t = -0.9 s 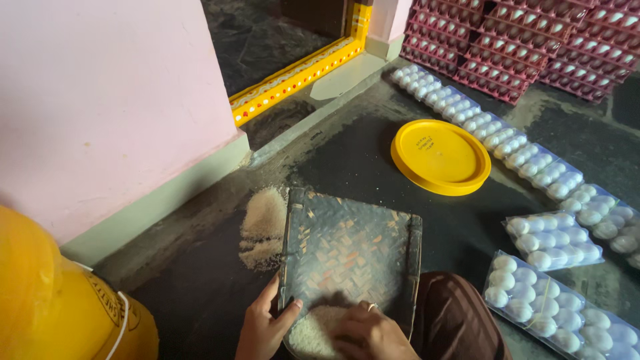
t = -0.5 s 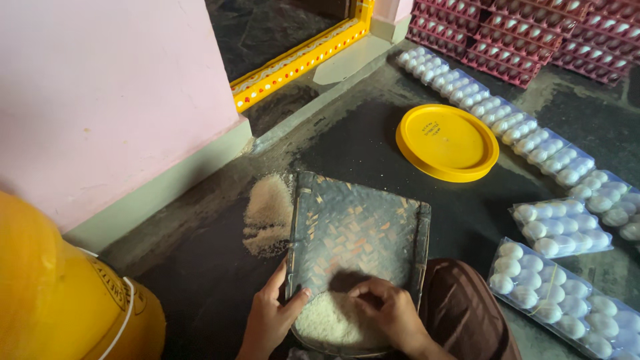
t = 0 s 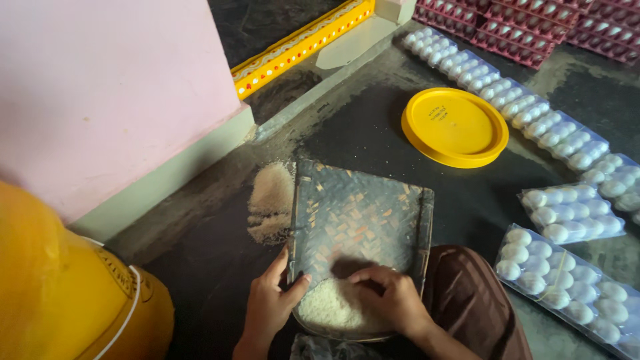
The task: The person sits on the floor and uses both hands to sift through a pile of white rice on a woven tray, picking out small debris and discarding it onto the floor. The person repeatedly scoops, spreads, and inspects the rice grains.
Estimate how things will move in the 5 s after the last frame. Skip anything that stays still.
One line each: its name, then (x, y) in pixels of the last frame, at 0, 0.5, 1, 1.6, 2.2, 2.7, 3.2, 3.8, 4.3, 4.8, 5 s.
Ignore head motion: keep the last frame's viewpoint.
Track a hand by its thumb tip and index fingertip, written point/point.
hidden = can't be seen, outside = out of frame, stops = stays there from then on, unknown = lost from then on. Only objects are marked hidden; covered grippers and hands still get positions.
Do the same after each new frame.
woven winnowing tray: (360, 250) (360, 251) (362, 253) (360, 251) (371, 269) (371, 274) (370, 277) (366, 275) (361, 282) (369, 282) (368, 280)
pile of white rice: (335, 307) (324, 308) (345, 296) (348, 289) (351, 304) (354, 311) (356, 305) (360, 295) (354, 297) stops
left hand: (308, 276)/(290, 239) (306, 277)/(286, 238) (309, 274)/(295, 240) (313, 269)/(298, 239) (320, 288)/(311, 242) (316, 289)/(301, 245) (315, 290)/(301, 251) (310, 290)/(299, 255) (309, 297)/(298, 259) (310, 310)/(301, 260) (314, 309)/(303, 256)
right hand: (358, 291)/(355, 276) (342, 326)/(321, 295) (337, 230)/(332, 221) (416, 314)/(395, 320) (393, 346)/(370, 338) (399, 347)/(373, 343) (396, 261)/(381, 248) (423, 262)/(406, 263) (393, 274)/(385, 277) (389, 272)/(389, 267) (392, 272)/(390, 265)

